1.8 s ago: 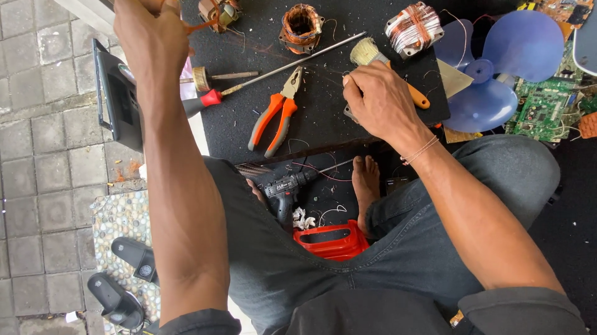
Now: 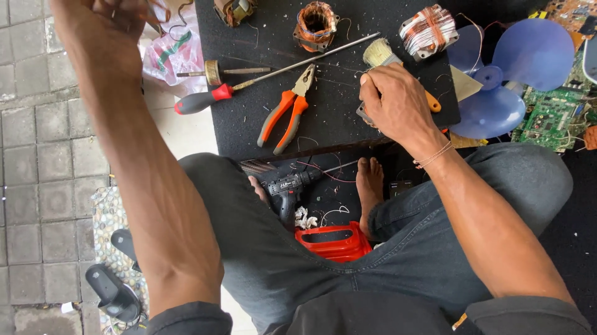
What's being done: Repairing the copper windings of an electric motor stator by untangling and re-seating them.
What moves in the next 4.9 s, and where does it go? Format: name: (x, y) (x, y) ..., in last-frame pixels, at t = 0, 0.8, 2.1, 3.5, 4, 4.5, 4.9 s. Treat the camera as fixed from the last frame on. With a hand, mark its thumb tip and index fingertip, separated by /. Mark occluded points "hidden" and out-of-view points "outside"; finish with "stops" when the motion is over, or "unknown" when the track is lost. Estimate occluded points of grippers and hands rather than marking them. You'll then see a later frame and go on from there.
loose coil of copper wire: (157, 13) (180, 63) (158, 77) (37, 92) outside outside outside
left hand: outside/(95, 3) (166, 87)/(194, 49) (157, 59)/(159, 63) (20, 91)/(41, 81) outside/(20, 84) (6, 101)/(13, 88) outside/(15, 87)
right hand: (363, 79)/(373, 102) (366, 79)/(371, 100) (366, 77)/(371, 99) (366, 74)/(370, 99) (362, 75)/(367, 97) (367, 72)/(364, 91) (379, 61)/(365, 80)

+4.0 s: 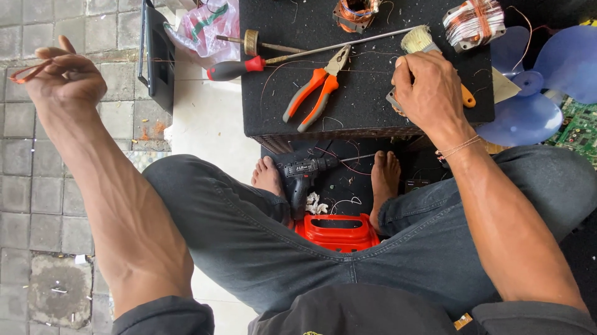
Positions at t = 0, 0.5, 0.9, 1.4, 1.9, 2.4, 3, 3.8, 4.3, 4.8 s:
loose coil of copper wire: (37, 70) (37, 61) (46, 56) (66, 66) (69, 64) (64, 63) (47, 83) (34, 72) (58, 52) (77, 46)
left hand: (38, 54)/(66, 34) (54, 47)/(62, 35) (47, 47)/(63, 34) (81, 57)/(79, 56) (86, 67)/(84, 57) (71, 54)/(78, 53) (51, 68)/(43, 59) (21, 48)/(29, 56) (51, 58)/(50, 40) (49, 52)/(52, 36)
right hand: (400, 61)/(401, 85) (406, 58)/(399, 78) (421, 46)/(403, 66) (460, 34)/(432, 48) outside/(584, 7) (382, 177)/(370, 172) (139, 115)/(149, 113) (65, 59)/(72, 69) (217, 44)/(216, 43) (177, 97)/(174, 92)

